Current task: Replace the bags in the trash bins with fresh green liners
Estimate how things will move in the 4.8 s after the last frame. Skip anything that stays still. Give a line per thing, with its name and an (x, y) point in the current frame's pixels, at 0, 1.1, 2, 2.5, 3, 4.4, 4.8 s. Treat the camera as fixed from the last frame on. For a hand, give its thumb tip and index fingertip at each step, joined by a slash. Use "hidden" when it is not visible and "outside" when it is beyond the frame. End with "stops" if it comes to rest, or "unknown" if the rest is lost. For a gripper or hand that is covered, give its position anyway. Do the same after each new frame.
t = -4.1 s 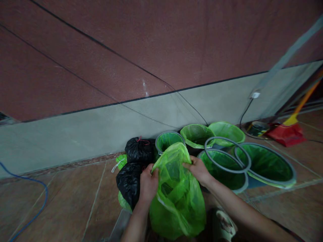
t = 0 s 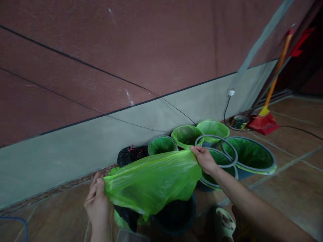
green plastic bin liner: (154, 182) (173, 200) (181, 181) (183, 178) (177, 177) (160, 183) (161, 184)
left hand: (103, 179)/(107, 180) (163, 177)/(165, 177) (156, 195)/(157, 200) (144, 200)/(149, 191) (129, 193)/(132, 189) (112, 186)/(109, 188) (129, 202)/(127, 182)
right hand: (191, 147)/(193, 154) (162, 171)/(163, 174) (202, 138)/(203, 141) (211, 136)/(212, 139) (207, 138)/(208, 140) (189, 145)/(192, 147) (188, 141)/(181, 144)

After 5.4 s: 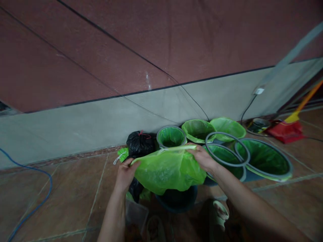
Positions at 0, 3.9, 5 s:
green plastic bin liner: (169, 170) (177, 194) (180, 190)
left hand: (141, 162)/(139, 164) (155, 189)/(155, 190) (160, 172)/(162, 172)
right hand: (185, 150)/(185, 148) (179, 182)/(176, 180) (179, 169)/(178, 170)

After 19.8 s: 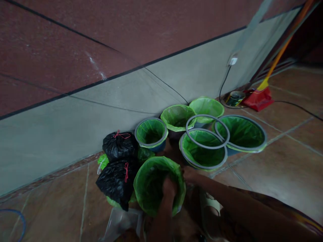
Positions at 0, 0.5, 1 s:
left hand: (173, 180)/(171, 177) (169, 158)/(169, 162) (158, 164)/(162, 168)

